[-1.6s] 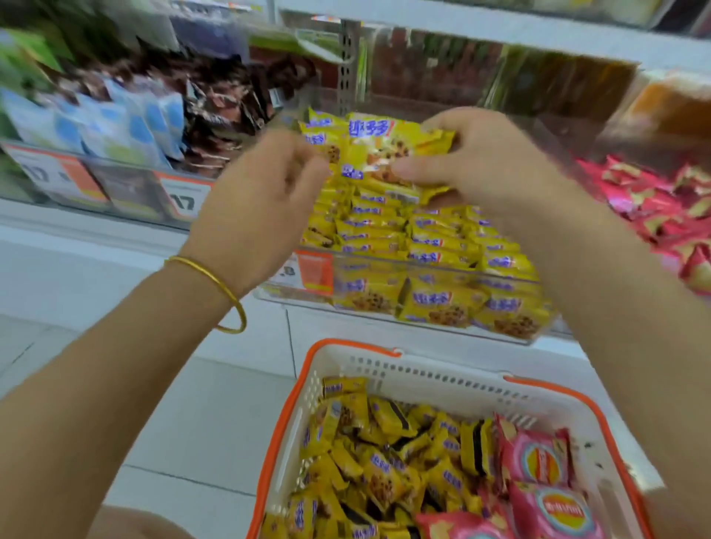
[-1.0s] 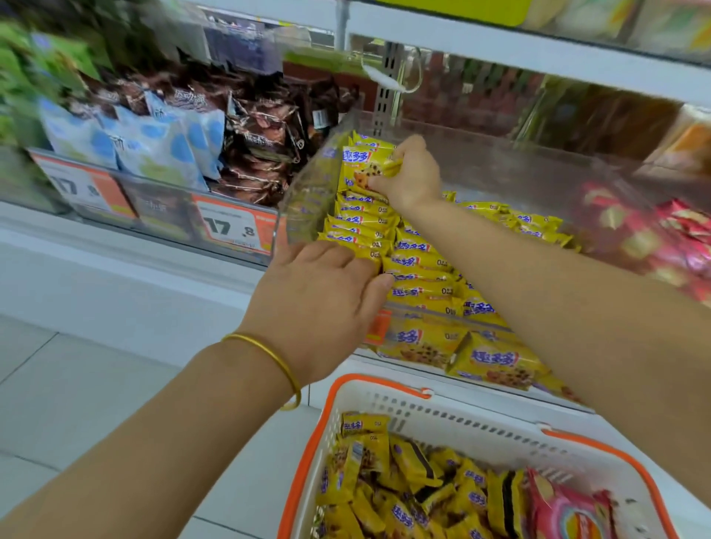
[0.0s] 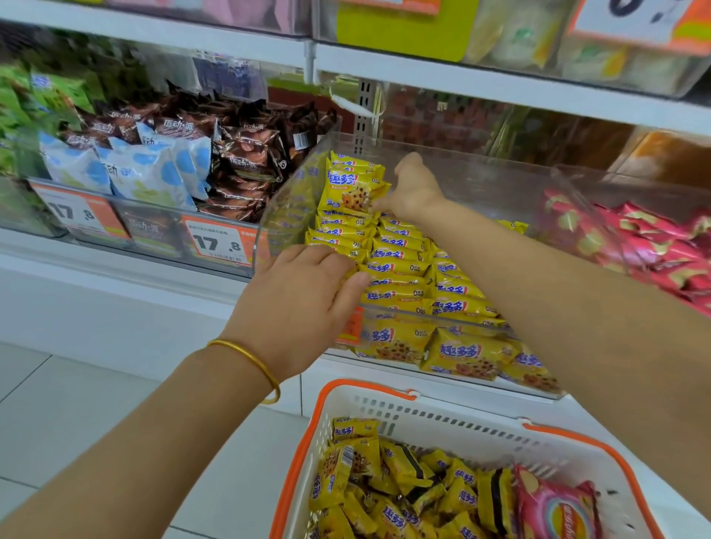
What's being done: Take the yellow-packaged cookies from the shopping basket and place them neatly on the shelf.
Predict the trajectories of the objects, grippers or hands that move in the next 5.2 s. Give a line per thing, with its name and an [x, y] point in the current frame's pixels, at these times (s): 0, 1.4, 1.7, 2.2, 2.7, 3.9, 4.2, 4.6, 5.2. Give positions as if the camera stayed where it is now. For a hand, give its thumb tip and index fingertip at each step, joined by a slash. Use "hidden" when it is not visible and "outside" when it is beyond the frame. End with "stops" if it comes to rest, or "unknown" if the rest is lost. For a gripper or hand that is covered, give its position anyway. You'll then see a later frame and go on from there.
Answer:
yellow cookie packet: hidden [434, 466] [455, 321] [351, 199] [340, 201] [351, 212] [351, 212] [351, 212] hidden
yellow cookie packet: hidden hidden hidden hidden hidden hidden [416, 459] [458, 385] [340, 206]
left hand: [370, 271]/[358, 277] [450, 449]/[428, 419] [444, 282]/[414, 308] [374, 296]/[356, 279] [377, 294]/[359, 277] [408, 434]/[401, 412] [415, 435]/[407, 393] [474, 367]/[453, 330] [361, 293]/[355, 276]
right hand: [371, 200]/[399, 172] [429, 486]/[442, 428] [475, 336]/[480, 307] [359, 195]/[373, 180] [353, 202]/[361, 190] [413, 477]/[400, 466] [425, 460]/[436, 437] [483, 416]/[465, 358] [348, 208]/[367, 184]

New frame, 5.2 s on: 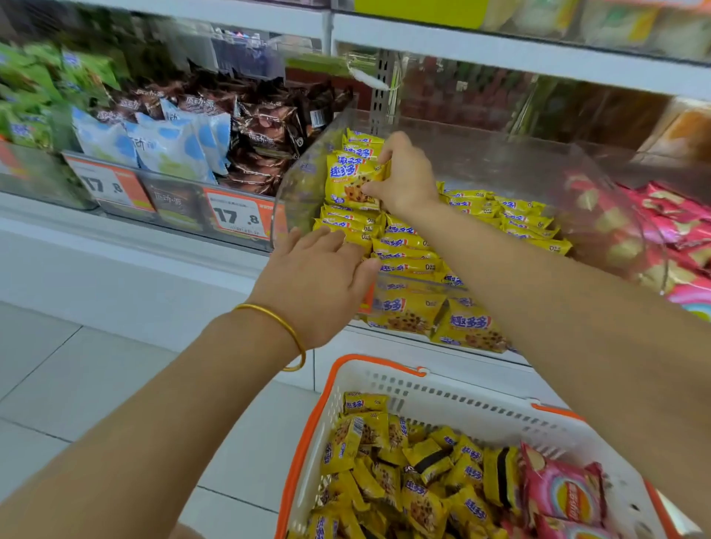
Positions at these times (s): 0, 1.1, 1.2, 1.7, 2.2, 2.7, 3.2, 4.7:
yellow cookie packet: [354, 181] [364, 207] [364, 207] [364, 207] [364, 207] hidden hidden hidden
yellow cookie packet: hidden hidden hidden [411, 439] [448, 395] [392, 196] [349, 192] [343, 195]
left hand: [374, 258]/[368, 248] [394, 421]/[387, 402] [392, 415]/[387, 398] [403, 420]/[408, 390] [452, 444]/[453, 343] [385, 300]/[358, 247] [378, 306]/[354, 266] [396, 408]/[376, 391]
right hand: [363, 184]/[382, 159] [374, 482]/[385, 478] [366, 490]/[378, 495] [431, 437]/[423, 433] [474, 385]/[446, 380] [384, 200]/[405, 177] [353, 192]/[375, 174] [405, 475]/[401, 444]

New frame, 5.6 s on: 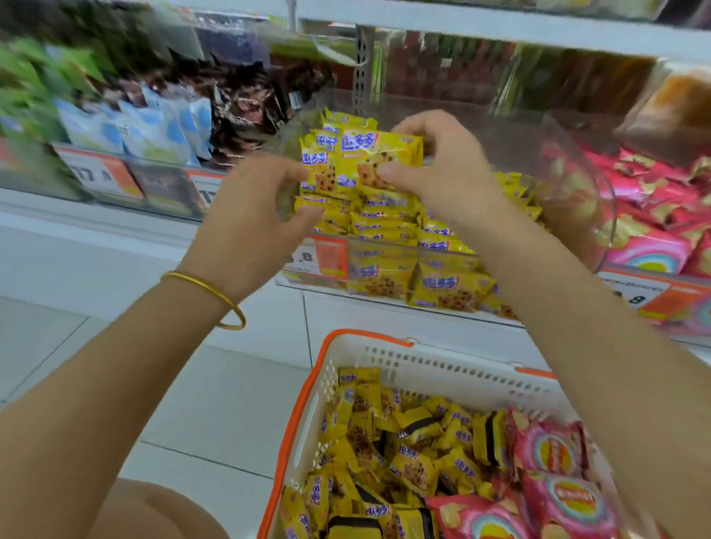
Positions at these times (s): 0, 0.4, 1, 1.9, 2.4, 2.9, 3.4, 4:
yellow cookie packet: [378, 161] [321, 174] [322, 180] [322, 180] hidden hidden hidden hidden
yellow cookie packet: hidden hidden hidden [387, 444] [396, 205] [314, 192] [314, 198] [314, 198]
left hand: [320, 205]/[309, 178] [340, 238]/[319, 234] [368, 269]/[361, 264] [392, 426]/[394, 399] [344, 196]/[325, 176] [282, 222]/[297, 199] [337, 275]/[347, 275] [380, 392]/[381, 387]
right hand: [375, 169]/[390, 135] [326, 172]/[337, 148] [385, 218]/[387, 191] [391, 443]/[372, 445] [390, 205]/[408, 192] [319, 194]/[333, 165] [383, 219]/[385, 202] [403, 518]/[398, 493]

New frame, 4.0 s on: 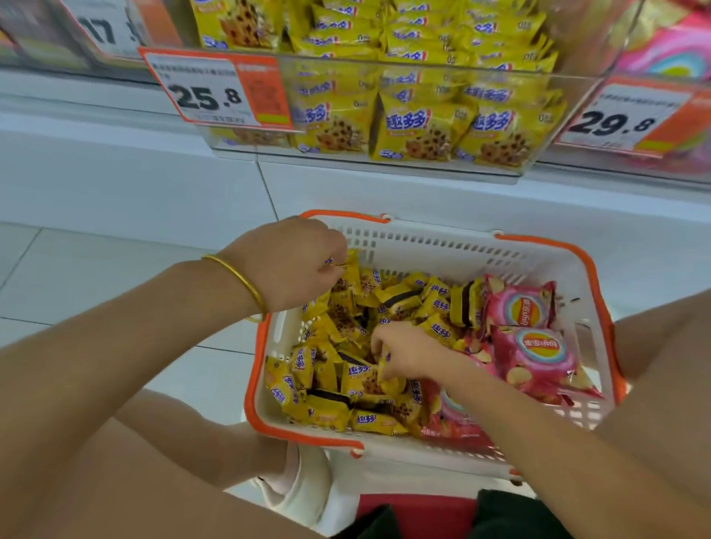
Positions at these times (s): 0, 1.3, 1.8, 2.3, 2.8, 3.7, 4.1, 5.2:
yellow cookie packet: [389, 372] outside [210, 16] [214, 22] [214, 22] [214, 22] hidden hidden
yellow cookie packet: hidden hidden hidden [293, 416] [325, 407] [353, 207] outside [212, 22]
left hand: [344, 259]/[347, 256] [161, 2]/[194, 28] [162, 60]/[191, 36] [271, 174]/[281, 183] [333, 229]/[332, 222] [355, 200]/[356, 193] outside [278, 205]/[291, 203]
right hand: [381, 372]/[376, 353] outside [212, 21]/outside [331, 175]/[321, 164] [312, 420]/[339, 398] [371, 205]/[367, 195] outside [332, 326]/[328, 314]

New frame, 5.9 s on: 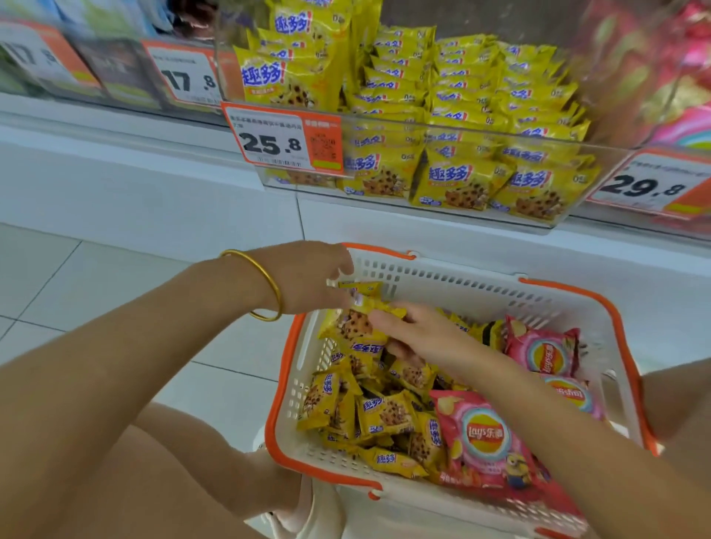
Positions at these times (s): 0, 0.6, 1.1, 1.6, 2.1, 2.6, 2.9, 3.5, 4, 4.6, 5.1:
yellow cookie packet: [360, 320] [359, 164] [296, 40] [301, 78] [299, 82] [316, 86] [306, 83] [283, 78] [287, 78] [249, 75] [249, 75]
left hand: [356, 294]/[355, 267] [363, 164]/[358, 139] [274, 47]/outside [258, 81]/[278, 29] [240, 84]/[264, 42] [266, 72]/[290, 37] [255, 82]/[282, 42] [243, 91]/[241, 56] [209, 88]/[239, 55] [371, 295]/[371, 286] [401, 290]/[403, 277]
right hand: [365, 309]/[365, 330] [373, 188]/[379, 158] [313, 51]/[331, 13] [303, 69]/[327, 65] [333, 28]/[322, 46] [348, 68]/[335, 57] [338, 55]/[331, 50] [293, 71]/[309, 53] [302, 88]/[324, 76] [421, 254]/[416, 258] [413, 356]/[408, 320]

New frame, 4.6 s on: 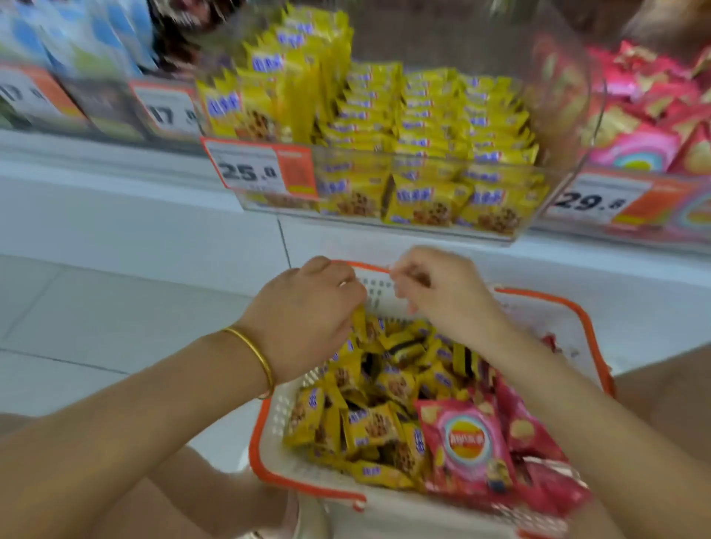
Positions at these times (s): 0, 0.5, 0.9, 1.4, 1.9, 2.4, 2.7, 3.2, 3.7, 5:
yellow cookie packet: hidden hidden [405, 329] [414, 285] [421, 27] [382, 30] [381, 38] [369, 23] [385, 26] [387, 64]
left hand: [347, 312]/[348, 303] [379, 306]/[381, 293] [394, 300]/[393, 277] [438, 260]/[431, 222] [353, 42]/[336, 57] [342, 95]/[321, 112] [342, 97]/[322, 113] [340, 93]/[322, 111] [340, 97]/[321, 114] [358, 285]/[350, 281]
right hand: [394, 271]/[391, 275] [399, 371]/[393, 335] [413, 323]/[405, 319] [436, 285]/[421, 277] [412, 44]/[433, 26] [386, 39]/[406, 37] [387, 44]/[421, 38] [383, 40]/[384, 39] [355, 68]/[345, 68] [409, 306]/[400, 311]

